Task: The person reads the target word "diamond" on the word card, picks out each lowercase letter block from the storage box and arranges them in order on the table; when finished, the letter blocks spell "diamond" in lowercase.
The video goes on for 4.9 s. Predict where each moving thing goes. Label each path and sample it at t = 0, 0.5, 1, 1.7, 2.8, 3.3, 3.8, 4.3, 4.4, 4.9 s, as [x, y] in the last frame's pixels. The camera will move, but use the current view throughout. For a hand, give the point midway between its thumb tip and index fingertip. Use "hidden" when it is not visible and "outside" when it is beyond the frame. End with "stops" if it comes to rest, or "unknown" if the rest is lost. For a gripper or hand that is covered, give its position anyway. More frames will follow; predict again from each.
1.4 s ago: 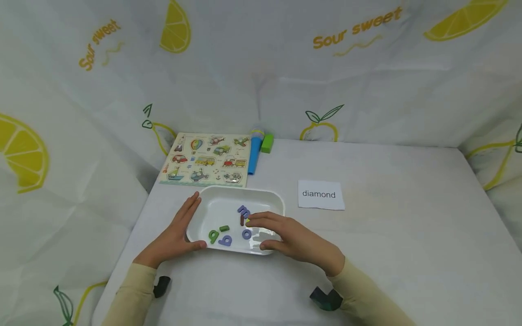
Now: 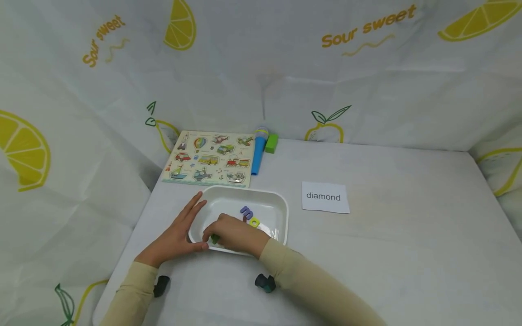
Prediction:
green letter d block: [215, 239] [217, 239] [231, 229] [310, 229] [300, 235] stops
right hand: [215, 243] [215, 242] [231, 237] [314, 232] [301, 238] [295, 222] [245, 228] [243, 226] [242, 225] [242, 230]

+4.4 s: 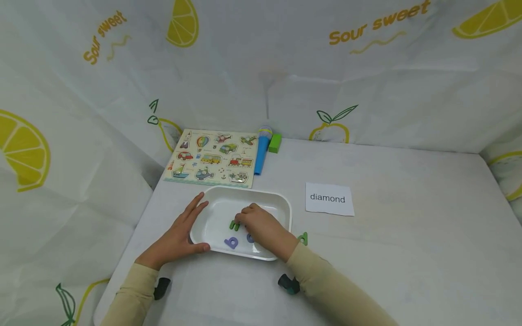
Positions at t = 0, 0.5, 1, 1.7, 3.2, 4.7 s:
dark red letter i block: hidden hidden hidden [317, 216] [312, 238] hidden
right hand: [244, 227] [243, 232] [263, 226] [323, 217] [314, 237] [254, 222]

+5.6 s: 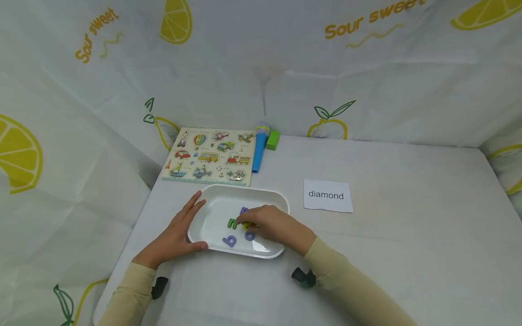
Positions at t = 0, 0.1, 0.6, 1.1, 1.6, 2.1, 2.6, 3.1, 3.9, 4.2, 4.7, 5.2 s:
yellow letter a block: [248, 225] [248, 226] [292, 218] [323, 235] stops
purple letter m block: [245, 211] [245, 211] [245, 211] [245, 211] [245, 211] [245, 211] [245, 211] [245, 211] [242, 214] [243, 218] [245, 223] [253, 224]
right hand: [248, 230] [250, 231] [295, 218] [328, 232] [324, 235] [322, 237] [306, 228] [255, 227] [242, 223] [244, 224] [243, 227] [258, 226]

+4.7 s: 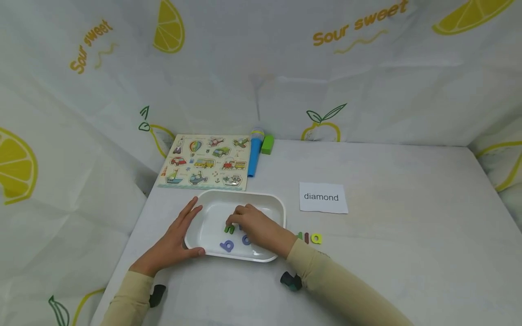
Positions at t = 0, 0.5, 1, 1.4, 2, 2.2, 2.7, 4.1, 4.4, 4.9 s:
purple letter m block: [241, 226] [249, 226] [323, 218] [332, 235] stops
purple letter o block: [246, 240] [246, 240] [246, 240] [246, 240] [246, 240] [246, 240] [246, 240] [244, 241] [244, 241] [279, 226]
right hand: [239, 230] [254, 228] [329, 219] [339, 234] [334, 240] [332, 240] [328, 236] [245, 245] [245, 244] [281, 231]

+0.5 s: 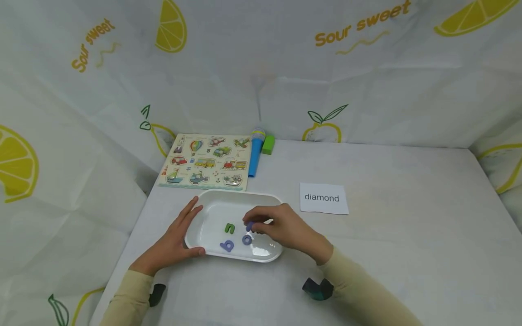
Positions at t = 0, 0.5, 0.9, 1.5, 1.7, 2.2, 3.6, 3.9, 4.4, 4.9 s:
purple letter m block: [250, 226] [324, 219] [332, 236] stops
purple letter o block: [247, 240] [247, 240] [247, 240] [247, 240] [247, 240] [247, 240] [245, 241] [244, 241] [279, 226] [345, 229]
right hand: [254, 228] [330, 220] [339, 235] [334, 241] [332, 240] [328, 237] [245, 245] [245, 244] [281, 232] [349, 233]

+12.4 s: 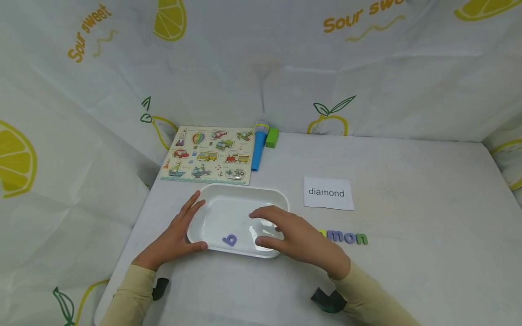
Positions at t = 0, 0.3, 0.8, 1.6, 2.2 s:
right hand: [258, 232] [243, 236] [236, 244] [232, 249] [231, 237]

